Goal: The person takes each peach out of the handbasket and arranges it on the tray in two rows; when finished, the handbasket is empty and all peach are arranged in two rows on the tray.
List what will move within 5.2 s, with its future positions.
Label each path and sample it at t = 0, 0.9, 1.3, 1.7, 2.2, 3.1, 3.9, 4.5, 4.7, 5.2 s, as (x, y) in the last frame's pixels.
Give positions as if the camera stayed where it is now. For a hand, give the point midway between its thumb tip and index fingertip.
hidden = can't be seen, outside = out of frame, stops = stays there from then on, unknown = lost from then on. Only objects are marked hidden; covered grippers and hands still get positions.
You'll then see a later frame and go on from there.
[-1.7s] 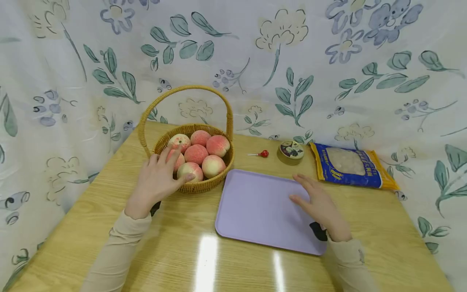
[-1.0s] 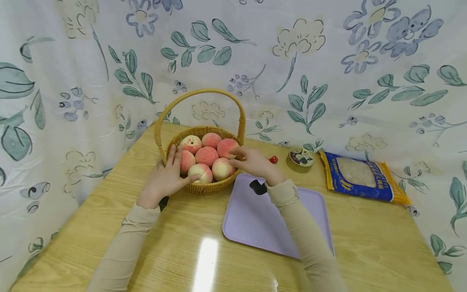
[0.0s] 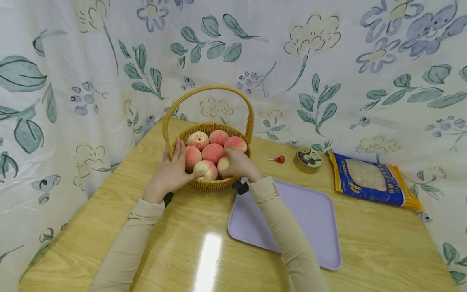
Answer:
pink and cream peach: (226, 167) (245, 154) (260, 160) (262, 170) (257, 175) (254, 182) stops
right hand: (217, 165) (241, 149) (255, 154) (257, 166) (249, 173) (256, 168) (220, 151) (204, 159) (197, 162) (191, 166)

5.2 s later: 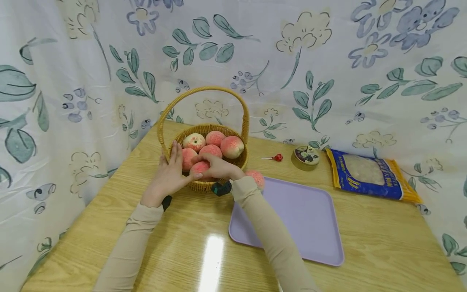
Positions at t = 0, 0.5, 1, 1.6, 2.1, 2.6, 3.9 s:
pink and cream peach: (201, 170) (202, 169) (235, 151) (284, 167) (282, 180) (277, 185) (276, 186)
right hand: (188, 168) (191, 167) (228, 145) (276, 161) (271, 176) (265, 183) (234, 140)

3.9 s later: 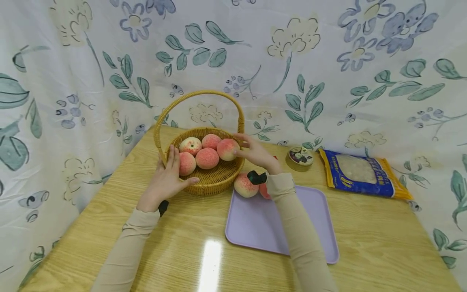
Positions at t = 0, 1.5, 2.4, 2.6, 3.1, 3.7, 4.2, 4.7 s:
pink and cream peach: (228, 149) (226, 153) (241, 142) (254, 142) (288, 158) (296, 181) (295, 190) (294, 191)
right hand: (228, 143) (215, 152) (234, 134) (249, 135) (283, 151) (289, 175) (286, 188) (294, 179)

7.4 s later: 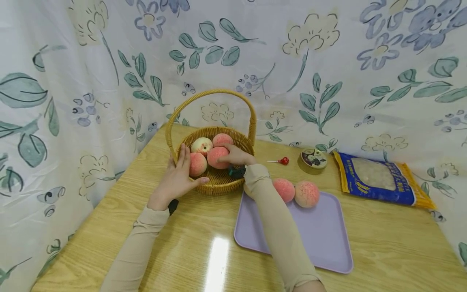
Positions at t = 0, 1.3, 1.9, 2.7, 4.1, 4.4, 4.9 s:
pink and cream peach: (218, 157) (319, 165) (336, 196) (333, 200) stops
right hand: (211, 152) (312, 156) (327, 184) (330, 187) (200, 154) (192, 156) (186, 165)

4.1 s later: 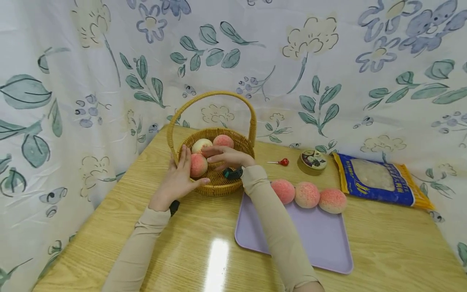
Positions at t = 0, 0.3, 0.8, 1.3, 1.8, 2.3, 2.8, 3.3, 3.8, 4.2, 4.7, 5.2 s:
pink and cream peach: (197, 165) (197, 165) (198, 168) (213, 157) (240, 159) (260, 185) (257, 206) (255, 213) stops
pink and cream peach: (202, 148) (202, 148) (202, 148) (202, 148) (202, 148) (202, 148) (202, 148) (202, 148) (202, 148) (202, 148) (202, 148) (199, 166)
right hand: (200, 155) (192, 157) (186, 166) (204, 151) (233, 153) (252, 181) (250, 202) (248, 209) (255, 191) (242, 159) (213, 145) (194, 157)

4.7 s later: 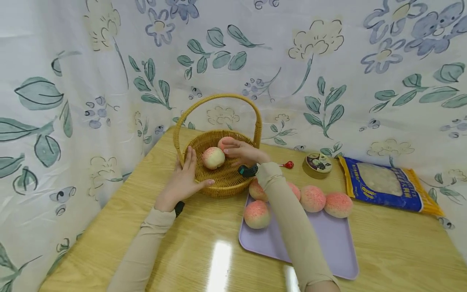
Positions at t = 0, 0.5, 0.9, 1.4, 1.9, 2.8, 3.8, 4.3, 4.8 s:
pink and cream peach: (213, 158) (204, 167) (206, 169) (207, 172) (223, 165) (293, 203) (286, 217) stops
right hand: (218, 147) (199, 158) (198, 162) (198, 169) (213, 159) (285, 197) (278, 215) (284, 209) (288, 193)

